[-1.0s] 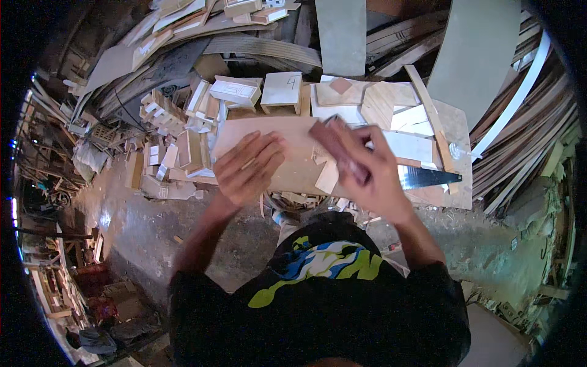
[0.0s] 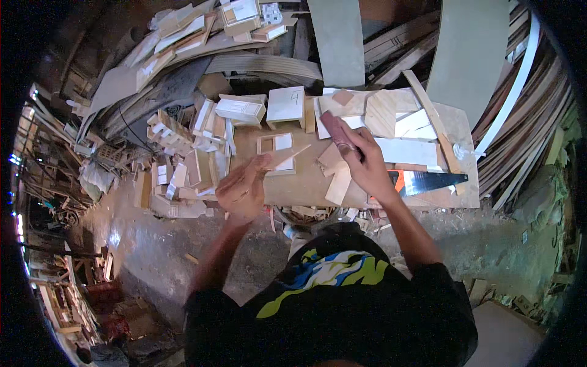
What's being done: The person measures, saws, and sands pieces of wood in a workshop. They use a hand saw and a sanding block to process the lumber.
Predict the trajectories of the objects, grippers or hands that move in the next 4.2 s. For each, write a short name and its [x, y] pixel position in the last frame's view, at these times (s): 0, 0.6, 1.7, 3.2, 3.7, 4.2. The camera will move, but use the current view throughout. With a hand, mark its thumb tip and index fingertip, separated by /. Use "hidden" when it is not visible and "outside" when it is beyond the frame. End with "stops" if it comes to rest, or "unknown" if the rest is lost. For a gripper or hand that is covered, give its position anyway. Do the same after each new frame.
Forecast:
reddish-brown sanding block: [341, 137] [319, 148] [305, 198] [324, 176] [323, 172] [319, 176]
thin plywood panel with one white face: [280, 158] [294, 166] [288, 208] [294, 171] [296, 181] [284, 167]
left hand: [263, 166]/[266, 158] [285, 169]/[277, 157] [292, 173]/[293, 165] [265, 140]/[273, 138] [270, 147]/[275, 143] [265, 135]/[265, 127]
right hand: [343, 151]/[340, 120] [313, 168]/[319, 130] [312, 217]/[306, 169] [331, 195]/[323, 158] [330, 187]/[323, 152] [324, 192]/[324, 154]

